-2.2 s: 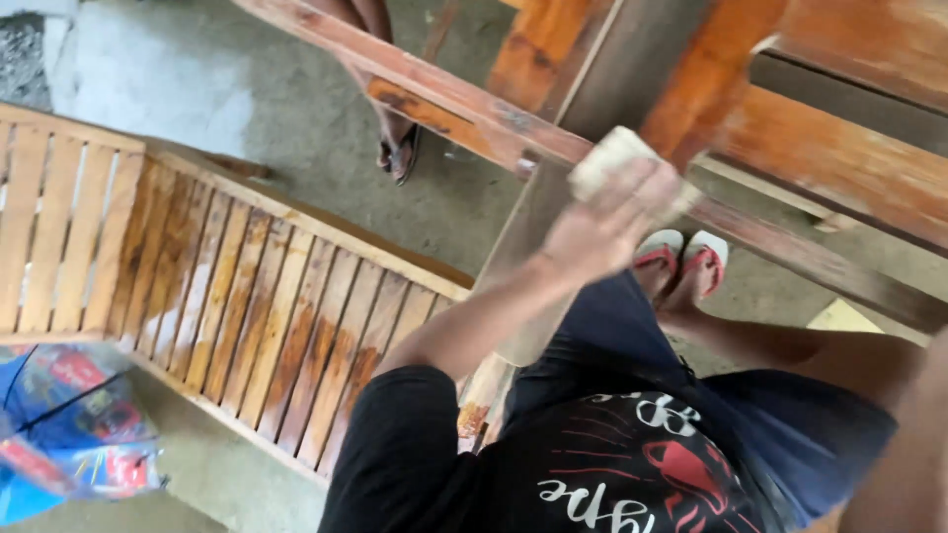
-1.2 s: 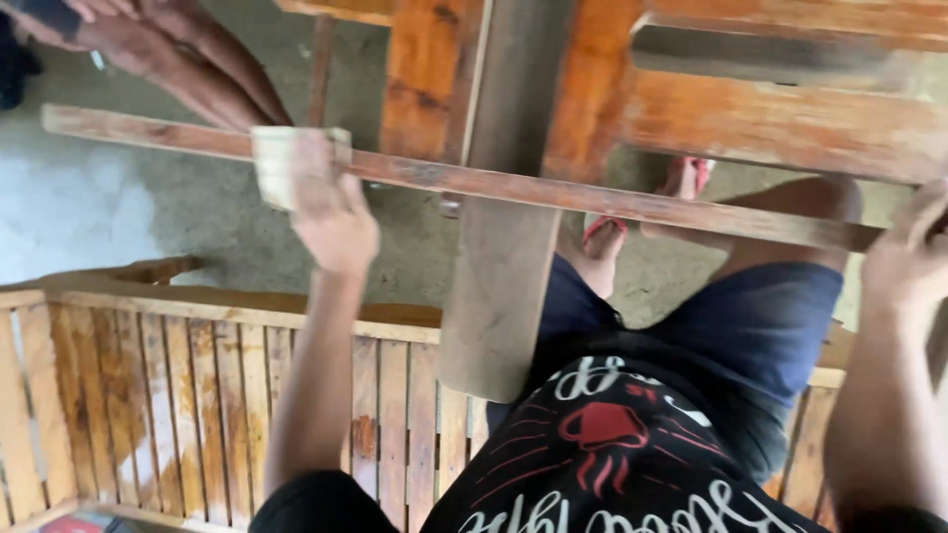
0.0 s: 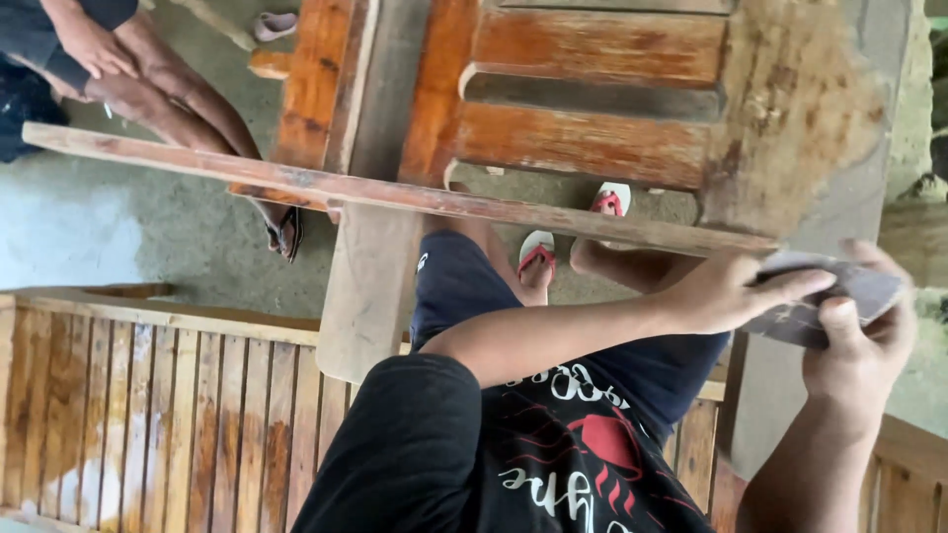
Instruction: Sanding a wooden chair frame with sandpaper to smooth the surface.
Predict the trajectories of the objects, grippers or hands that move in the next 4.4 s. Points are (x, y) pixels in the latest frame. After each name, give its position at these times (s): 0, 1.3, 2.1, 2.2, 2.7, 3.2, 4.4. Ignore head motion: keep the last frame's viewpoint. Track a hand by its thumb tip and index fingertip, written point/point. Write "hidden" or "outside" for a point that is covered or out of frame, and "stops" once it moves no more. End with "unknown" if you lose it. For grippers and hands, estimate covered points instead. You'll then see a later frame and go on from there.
folded sheet of sandpaper: (818, 296) (452, 103) outside (451, 48) (442, 57) (400, 101) (473, 104)
left hand: (818, 286)/(837, 270) (381, 141)/(385, 159) (397, 157)/(405, 152) (395, 155)/(404, 151) (392, 152)/(398, 140) (384, 141)/(382, 140) (321, 143)/(331, 128)
right hand: (837, 307)/(856, 252) (466, 125)/(427, 106) (495, 40)/(463, 9) (470, 77)/(433, 49) (455, 93)/(431, 85) (398, 104)/(401, 107) (451, 125)/(470, 115)

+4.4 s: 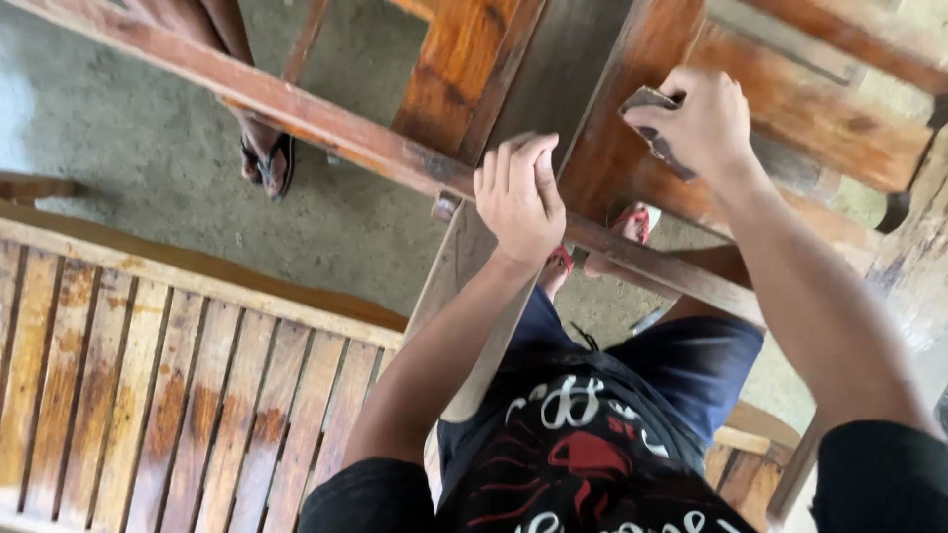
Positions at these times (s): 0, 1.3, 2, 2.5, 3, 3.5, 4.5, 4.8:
folded sheet of sandpaper: (659, 126) (664, 151) (661, 136) (654, 103) (674, 52) (647, 79) outside (691, 38)
left hand: (542, 158)/(557, 139) (549, 153)/(565, 139) (560, 151)/(571, 141) (565, 150)/(572, 138) (570, 146)/(573, 148) (559, 150)/(563, 159) (564, 146)/(568, 153) (566, 146)/(569, 154)
right hand: (619, 140)/(647, 136) (637, 156)/(639, 160) (655, 147)/(645, 134) (669, 121)/(645, 75) (677, 78)/(644, 80) (652, 72)/(646, 59) (709, 6)/outside (695, 60)/(668, 43)

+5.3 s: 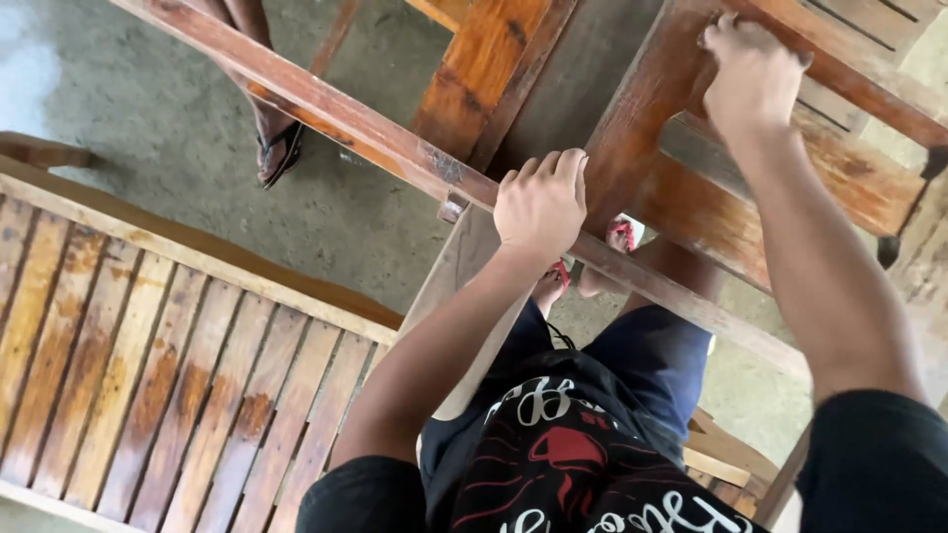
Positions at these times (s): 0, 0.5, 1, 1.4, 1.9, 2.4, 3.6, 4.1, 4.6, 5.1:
folded sheet of sandpaper: (752, 40) (724, 58) (706, 131) (706, 73) (679, 95) (718, 93) (750, 116) (836, 343) (851, 353) (847, 350)
left hand: (572, 162)/(575, 168) (573, 162)/(576, 168) (574, 163)/(576, 175) (572, 165)/(574, 174) (577, 161)/(578, 165) (575, 164)/(577, 174) (587, 163)/(591, 161) (665, 146)/(664, 87) (656, 256)/(631, 190) (648, 204)/(641, 148)
right hand: (738, 80)/(704, 49) (715, 84)/(679, 76) (704, 113)/(682, 89) (703, 96)/(672, 90) (695, 121)/(671, 69) (705, 130)/(683, 95) (744, 131)/(733, 135) (862, 337)/(866, 347) (880, 346)/(879, 353) (878, 339)/(878, 349)

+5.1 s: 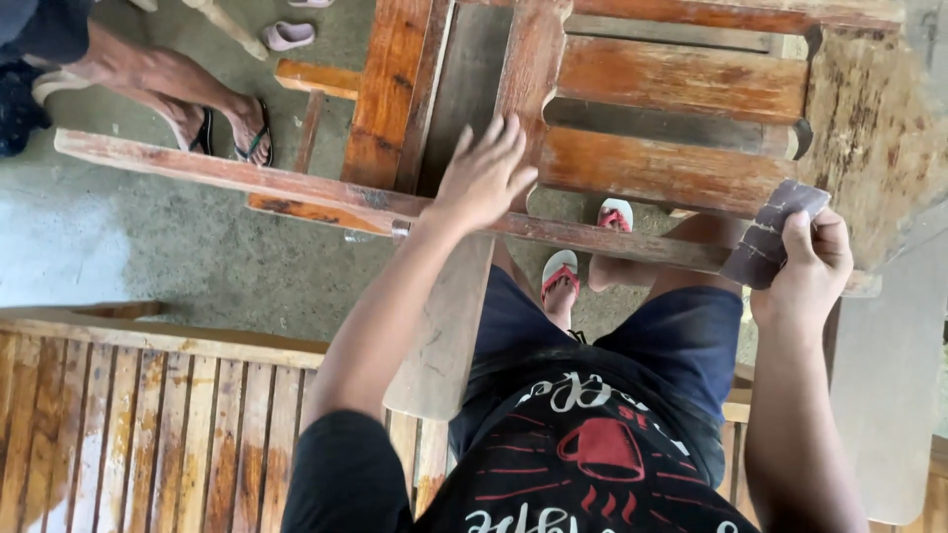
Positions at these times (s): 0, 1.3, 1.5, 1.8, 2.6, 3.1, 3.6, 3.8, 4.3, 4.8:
folded sheet of sandpaper: (773, 232) (695, 193) (646, 174) (615, 174) (718, 193) (597, 174) (577, 144) (739, 175) (716, 181) (677, 182)
left hand: (538, 170)/(524, 130) (533, 196)/(522, 217) (536, 201)/(522, 219) (548, 219)/(526, 221) (560, 250)/(540, 214) (554, 242)/(535, 217) (543, 229)/(534, 218) (553, 245)/(538, 213) (560, 243)/(544, 208) (566, 245)/(545, 212)
right hand: (796, 212)/(797, 221) (671, 217)/(661, 170) (652, 207)/(626, 162) (618, 206)/(585, 161) (670, 225)/(671, 180) (595, 212)/(582, 182) (557, 177)/(551, 144) (680, 193)/(681, 156) (686, 204)/(686, 178) (655, 203)/(673, 163)

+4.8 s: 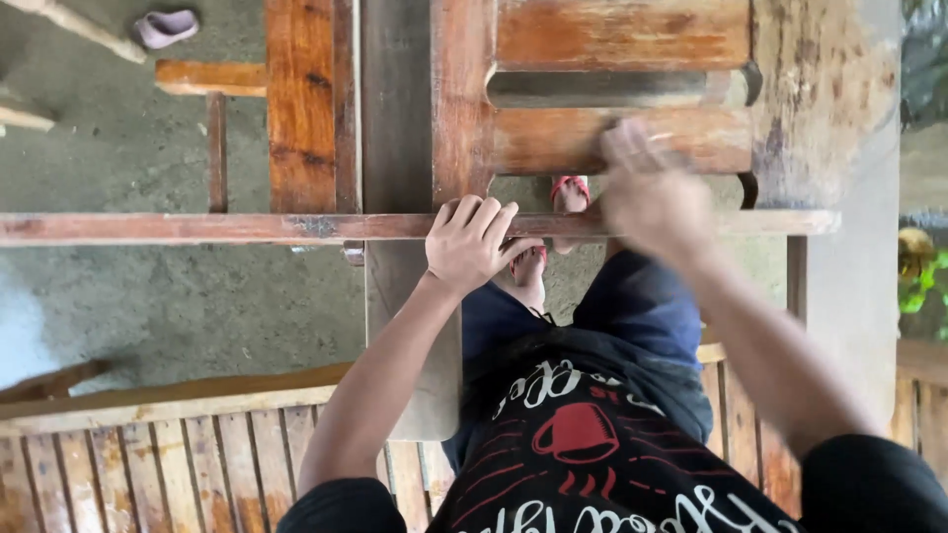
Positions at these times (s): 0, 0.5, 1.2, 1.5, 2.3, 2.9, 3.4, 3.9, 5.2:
folded sheet of sandpaper: (637, 148) (765, 162) (767, 171) (563, 167) (580, 129) (847, 163) (827, 175) (756, 85) outside
left hand: (539, 242)/(509, 209) (542, 242)/(508, 209) (542, 241)/(505, 211) (540, 241)/(503, 216) (537, 242)/(507, 211) (564, 227)/(531, 218) (750, 210)/(729, 170) (772, 96)/(756, 81) (716, 61)/(749, 64)
right hand: (618, 175)/(629, 128) (716, 183)/(717, 152) (727, 188)/(719, 144) (550, 199)/(529, 169) (583, 179)/(570, 152) (860, 165)/(866, 183) (849, 175)/(848, 182) (783, 181)/(797, 169) (857, 170)/(824, 188)

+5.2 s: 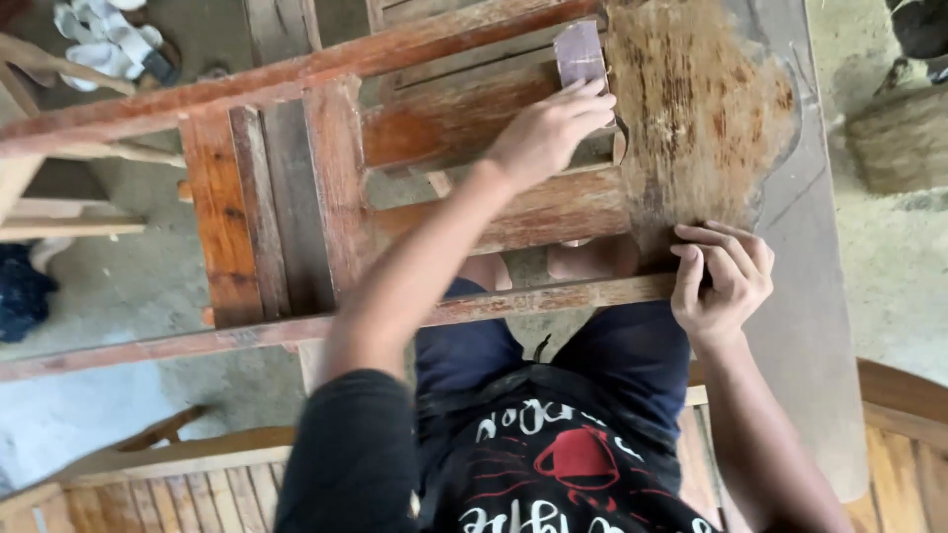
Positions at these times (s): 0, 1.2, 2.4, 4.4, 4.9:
folded sheet of sandpaper: (581, 56) (542, 44) (579, 46) (449, 251) (537, 126)
left hand: (572, 125)/(607, 121) (542, 108)/(575, 105) (575, 80)/(603, 78) (438, 233)/(451, 232) (358, 201)/(327, 169)
right hand: (698, 241)/(678, 257) (703, 239)/(683, 260) (702, 239)/(682, 267) (455, 289)/(445, 244) (527, 150)/(515, 125)

